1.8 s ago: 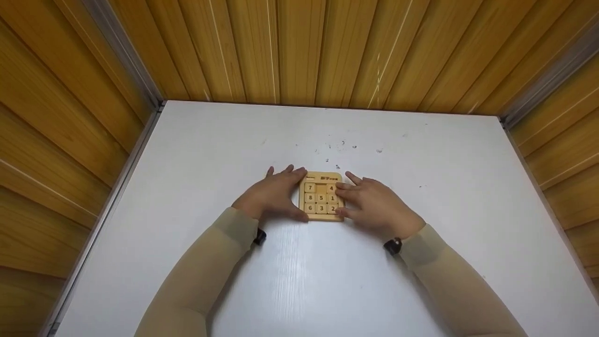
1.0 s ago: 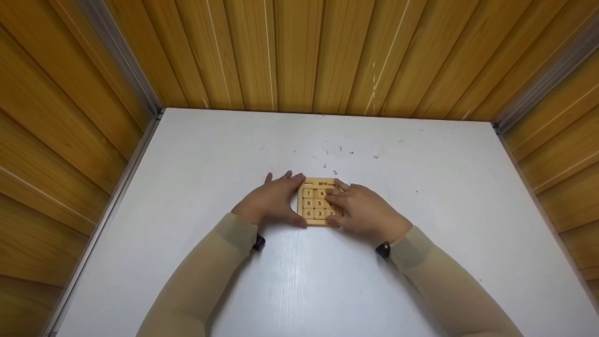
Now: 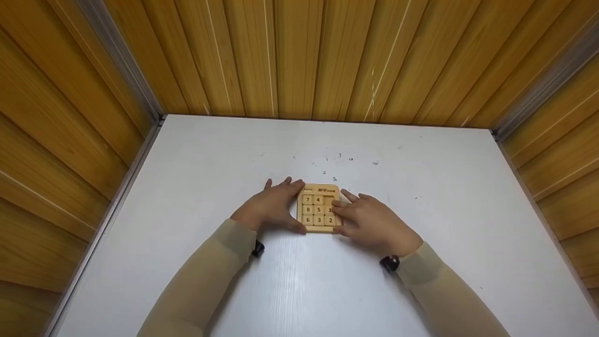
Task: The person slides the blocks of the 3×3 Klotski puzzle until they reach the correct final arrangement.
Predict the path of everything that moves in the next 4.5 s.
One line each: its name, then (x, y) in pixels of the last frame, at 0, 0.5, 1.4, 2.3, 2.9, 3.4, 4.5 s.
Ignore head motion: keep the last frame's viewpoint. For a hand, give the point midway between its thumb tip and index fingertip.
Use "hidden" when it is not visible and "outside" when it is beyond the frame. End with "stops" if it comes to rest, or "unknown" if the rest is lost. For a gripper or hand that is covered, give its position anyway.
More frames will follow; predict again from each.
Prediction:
right hand: (337, 222) (339, 227) (339, 227) (340, 224) (341, 243) (341, 245) (339, 233)

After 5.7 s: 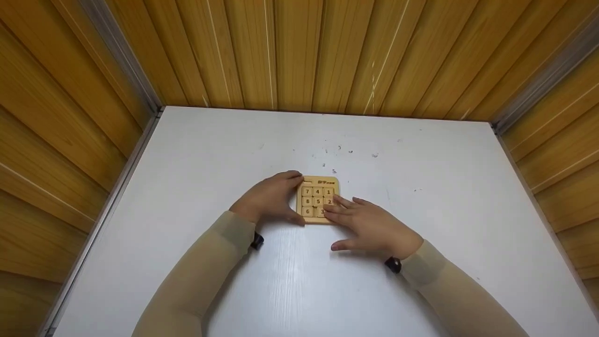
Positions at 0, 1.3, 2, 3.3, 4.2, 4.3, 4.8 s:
right hand: (333, 234) (325, 232) (318, 236) unknown

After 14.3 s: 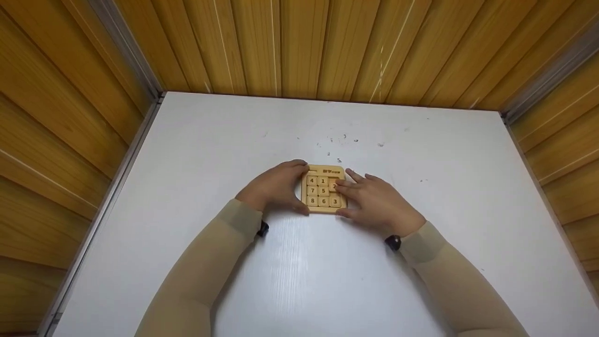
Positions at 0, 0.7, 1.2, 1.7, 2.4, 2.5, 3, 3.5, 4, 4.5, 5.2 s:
right hand: (340, 203) (342, 198) (344, 205) (346, 216) (345, 220) (345, 220) (346, 218) (346, 216) (344, 211) (337, 217) (332, 223)

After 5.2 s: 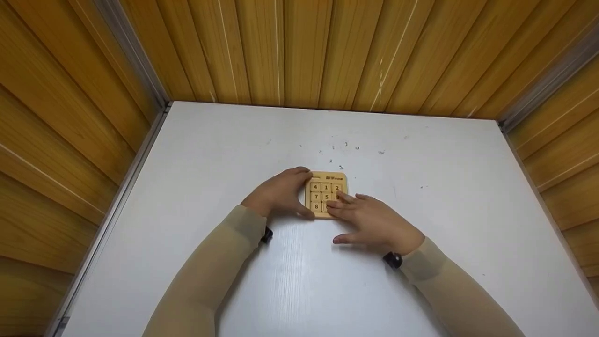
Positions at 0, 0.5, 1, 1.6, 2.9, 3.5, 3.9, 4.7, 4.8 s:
right hand: (335, 229) (342, 228) (345, 228) (335, 224) (330, 228) (334, 229) (336, 228) (324, 213) (324, 214)

